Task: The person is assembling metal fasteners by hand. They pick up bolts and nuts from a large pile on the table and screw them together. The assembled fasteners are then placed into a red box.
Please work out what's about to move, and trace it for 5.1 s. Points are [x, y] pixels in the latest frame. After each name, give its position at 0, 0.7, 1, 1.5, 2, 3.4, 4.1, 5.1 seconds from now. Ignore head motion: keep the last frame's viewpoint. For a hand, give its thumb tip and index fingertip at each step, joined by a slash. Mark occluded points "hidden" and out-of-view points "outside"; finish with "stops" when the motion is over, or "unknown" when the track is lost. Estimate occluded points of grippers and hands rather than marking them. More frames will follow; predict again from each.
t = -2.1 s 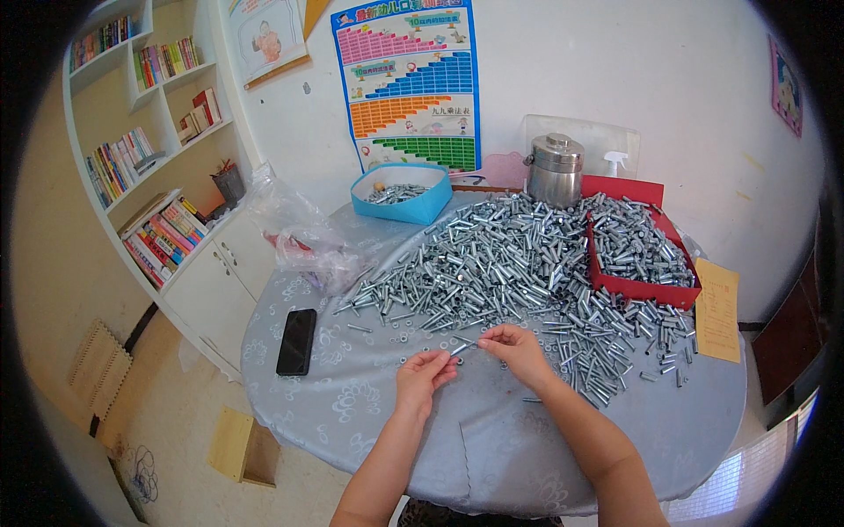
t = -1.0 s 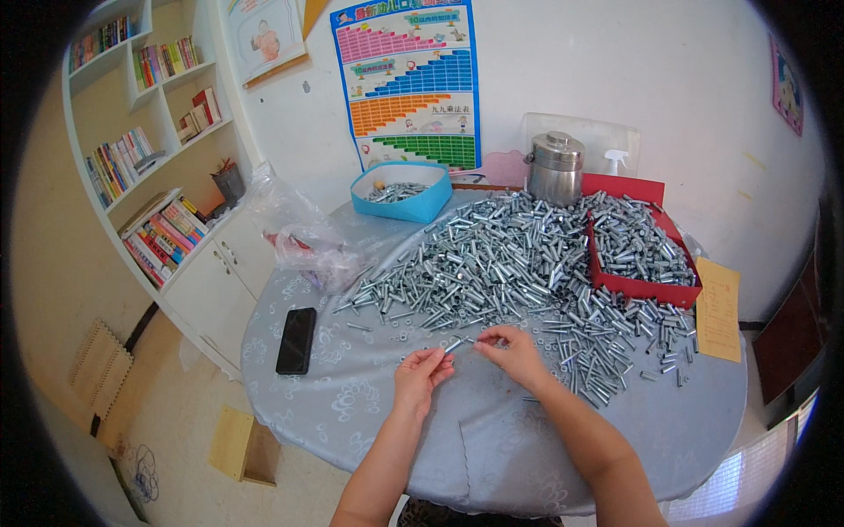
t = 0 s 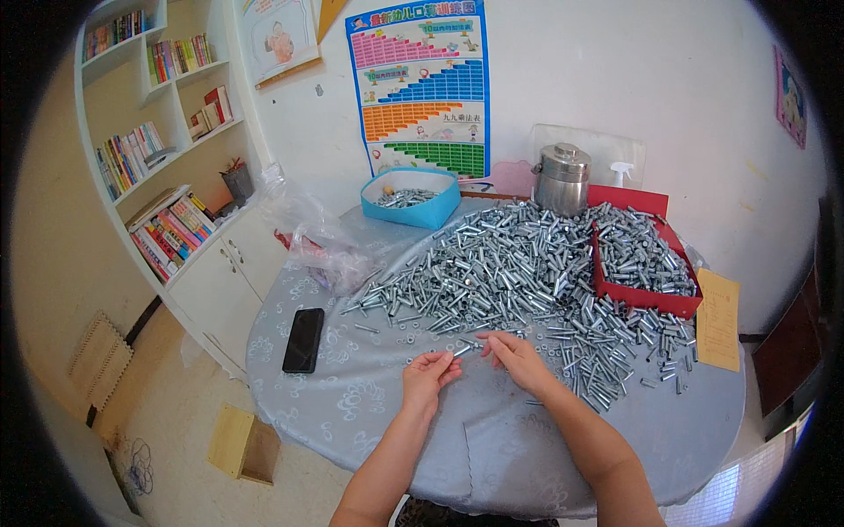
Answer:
silver sleeve anchor bolt: [463, 350] [470, 351] [475, 355] [623, 268] [654, 254] hidden hidden hidden
left hand: [448, 353]/[448, 354] [453, 353]/[452, 354] [460, 357]/[458, 354] [452, 355]/[449, 342] [447, 354]/[448, 345] [479, 315]/[483, 308] [494, 295]/[489, 295] [477, 287]/[479, 279]
right hand: [494, 338]/[482, 352] [497, 336]/[486, 351] [489, 346]/[482, 350] [615, 268]/[617, 269] [650, 262]/[650, 252] [534, 335]/[538, 333] [544, 325]/[547, 324] [545, 321]/[547, 320]

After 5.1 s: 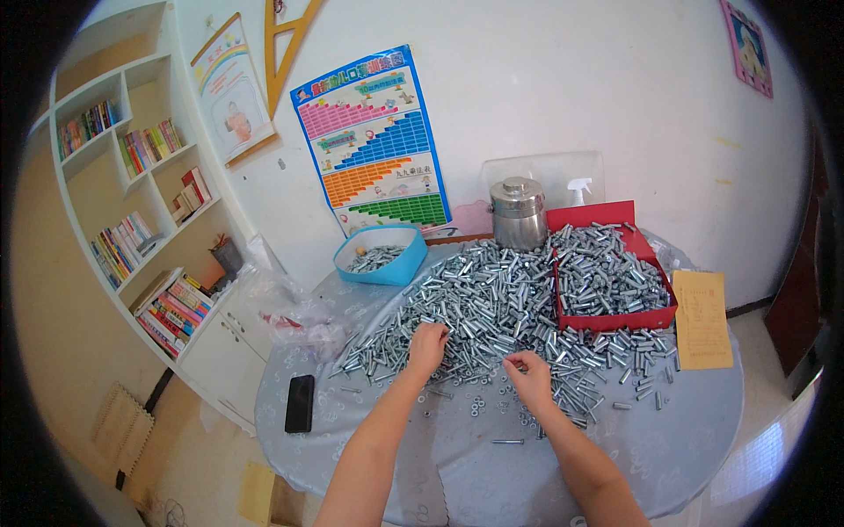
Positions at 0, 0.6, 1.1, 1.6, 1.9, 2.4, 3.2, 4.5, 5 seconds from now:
silver sleeve anchor bolt: [505, 360] [478, 375] [463, 381] [424, 401] [418, 402] [420, 406] [442, 407] [429, 399] [420, 399]
silver metal sleeve: [447, 329] [463, 376] [460, 381] [424, 401] [418, 402] [420, 406] [439, 408] [427, 401] [419, 400]
left hand: [445, 338]/[446, 331] [458, 382]/[461, 370] [458, 394]/[457, 380] [426, 402]/[419, 390] [419, 403]/[410, 393] [423, 406]/[417, 397] [430, 408]/[433, 407] [416, 404]/[421, 404] [407, 404]/[412, 404]
right hand: [508, 363]/[510, 361] [492, 377]/[493, 371] [492, 373]/[489, 361] [508, 381]/[504, 376] [488, 386]/[486, 380] [481, 387]/[483, 382] [459, 406]/[461, 401] [447, 395]/[448, 389] [441, 404]/[439, 395]

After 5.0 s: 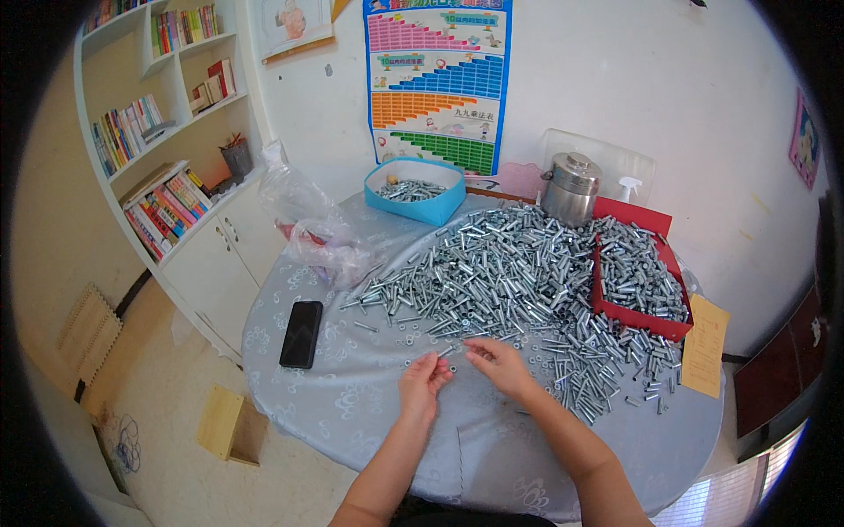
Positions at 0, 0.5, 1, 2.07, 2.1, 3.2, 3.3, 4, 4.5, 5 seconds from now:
silver sleeve anchor bolt: [446, 352] [448, 353] [463, 361] [466, 358] [468, 359] [643, 269] hidden hidden hidden hidden
silver metal sleeve: [444, 353] [446, 354] [461, 361] [463, 359] [465, 360] hidden hidden hidden hidden hidden
bunch of silver bolts: hidden hidden hidden hidden hidden hidden hidden [377, 298] [410, 332] [444, 372]
left hand: [431, 355]/[435, 355] [435, 356]/[438, 356] [450, 359]/[452, 360] [450, 359]/[452, 360] [451, 359]/[453, 360] [450, 360]/[452, 351] [445, 360]/[448, 352] [391, 302]/[372, 289] [413, 335]/[411, 322] [445, 383]/[452, 352]
right hand: [469, 361]/[467, 351] [472, 356]/[472, 344] [480, 359]/[481, 356] [494, 347]/[480, 359] [495, 346]/[480, 358] [642, 273]/[646, 272] [638, 270]/[642, 265] [529, 342]/[524, 332] [500, 356]/[494, 347] [494, 375]/[485, 364]

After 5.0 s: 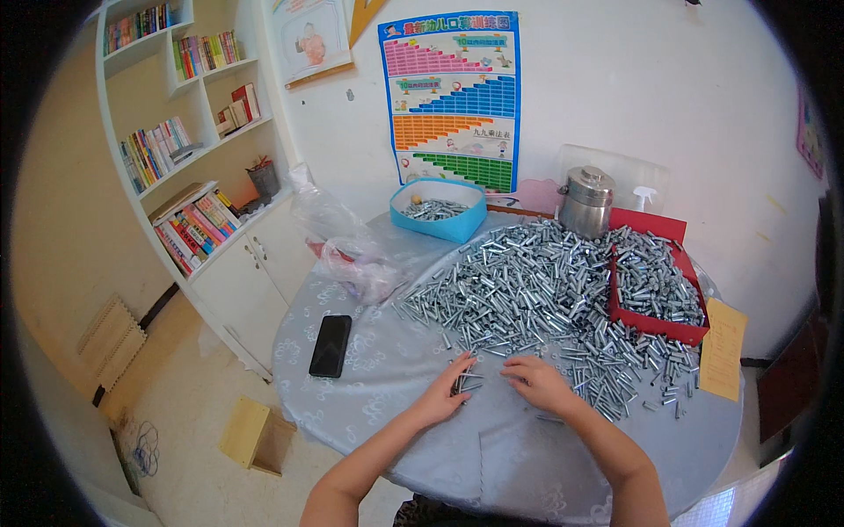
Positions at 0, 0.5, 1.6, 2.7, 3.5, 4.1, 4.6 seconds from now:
silver sleeve anchor bolt: hidden hidden [476, 386] [455, 369] [439, 365] [448, 367] [430, 362]
left hand: [467, 392]/[473, 362] [432, 382]/[434, 368] [479, 395]/[483, 383] [460, 374]/[454, 367] [429, 367]/[427, 366] [434, 369]/[435, 370] [418, 366]/[417, 368]
right hand: [513, 383]/[505, 373] [482, 394]/[477, 386] [524, 381]/[532, 361] [519, 379]/[516, 369] [477, 362]/[480, 357] [459, 371]/[457, 358] [451, 377]/[453, 371]

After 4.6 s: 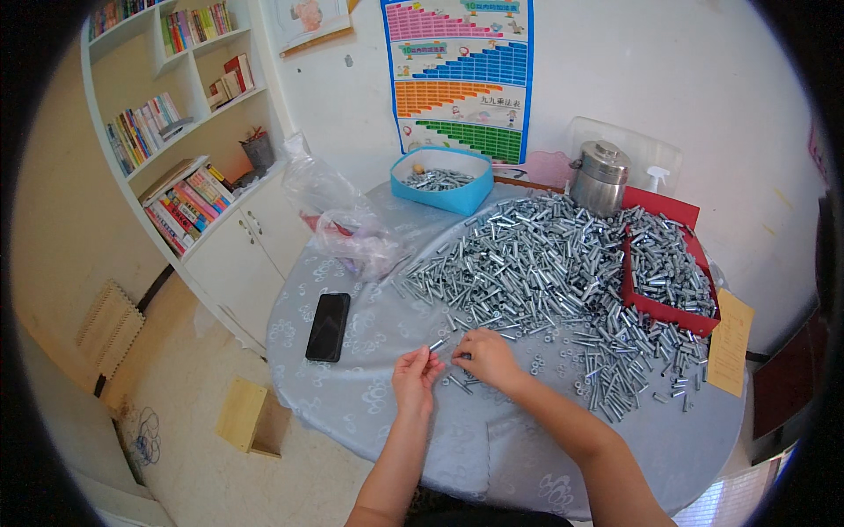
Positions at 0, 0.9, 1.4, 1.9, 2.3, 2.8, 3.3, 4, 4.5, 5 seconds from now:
silver sleeve anchor bolt: [435, 345] [438, 347] [433, 346] [447, 351] [460, 353] [472, 358] [465, 352] [472, 357] [651, 257] hidden
small silver hex nut: hidden hidden [447, 382] [469, 343] [472, 348] [483, 355] [476, 348] [480, 357] hidden hidden
left hand: [423, 349]/[421, 351] [423, 350]/[427, 354] [417, 348]/[420, 353] [432, 351]/[433, 356] [441, 353]/[444, 359] [453, 357]/[454, 361] [446, 353]/[448, 357] [458, 357]/[457, 352] [436, 351]/[437, 343] [422, 354]/[420, 346]
right hand: [458, 361]/[460, 354] [459, 360]/[455, 345] [454, 385]/[450, 375] [473, 352]/[472, 339] [479, 354]/[473, 342] [486, 356]/[489, 357] [491, 348]/[483, 357] [484, 354]/[476, 351] [642, 265]/[650, 252] [542, 339]/[537, 332]

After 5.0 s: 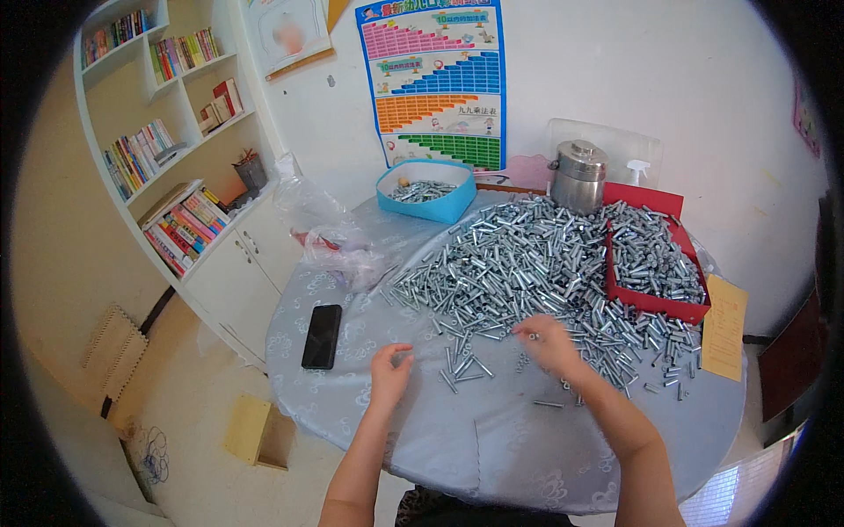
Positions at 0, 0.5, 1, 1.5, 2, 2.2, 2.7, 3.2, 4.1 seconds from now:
silver sleeve anchor bolt: [447, 381] [450, 381] [512, 349] [511, 344] [496, 357] [479, 377] [420, 386] [394, 391] [408, 386]
silver metal sleeve: hidden hidden hidden hidden [466, 372] [469, 381] [420, 386] [394, 391] [408, 386]
left hand: [411, 357]/[409, 350] [408, 328]/[407, 323] [419, 303]/[424, 298] [423, 308]/[424, 303] [467, 381]/[468, 367] [471, 391]/[472, 377] [424, 390]/[419, 370] [390, 389]/[386, 378] [403, 384]/[399, 372]
right hand: [526, 337]/[522, 330] [453, 386]/[458, 378] [509, 353]/[511, 349] [511, 348]/[511, 341] [496, 364]/[501, 343] [487, 373]/[493, 352] [470, 383]/[465, 371] [472, 357]/[471, 349] [476, 347]/[478, 344]

